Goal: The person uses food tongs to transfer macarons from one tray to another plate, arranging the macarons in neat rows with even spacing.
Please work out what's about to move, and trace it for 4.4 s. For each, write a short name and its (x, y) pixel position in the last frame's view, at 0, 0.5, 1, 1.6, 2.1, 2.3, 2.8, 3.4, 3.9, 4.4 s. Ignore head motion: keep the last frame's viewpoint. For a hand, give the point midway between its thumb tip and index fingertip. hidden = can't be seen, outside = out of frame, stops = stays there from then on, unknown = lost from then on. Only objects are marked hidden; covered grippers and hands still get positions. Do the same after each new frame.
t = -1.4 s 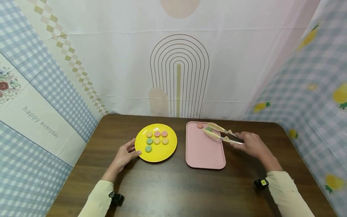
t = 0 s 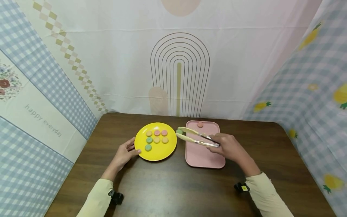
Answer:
cream-tipped food tongs: (198, 137) (178, 146) (174, 150) (181, 144) (211, 128) (215, 129) (217, 131) (216, 132) (206, 134) (188, 145)
green macaron: (179, 131) (160, 143) (156, 148) stops
pink macaron: (200, 124) (200, 124) (200, 124) (200, 124) (200, 124) (200, 124) (200, 124) (200, 124) (187, 127) (169, 140)
right hand: (209, 143) (189, 150) (184, 153) (191, 148) (220, 133) (225, 134) (226, 135) (225, 136) (216, 140) (199, 149)

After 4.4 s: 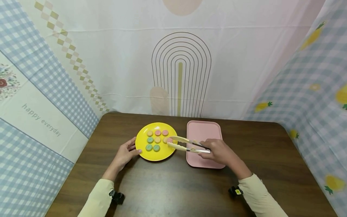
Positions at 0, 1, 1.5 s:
cream-tipped food tongs: (189, 145) (196, 144) (232, 134)
pink macaron: (170, 140) (165, 146) (165, 146)
right hand: (200, 150) (208, 149) (241, 143)

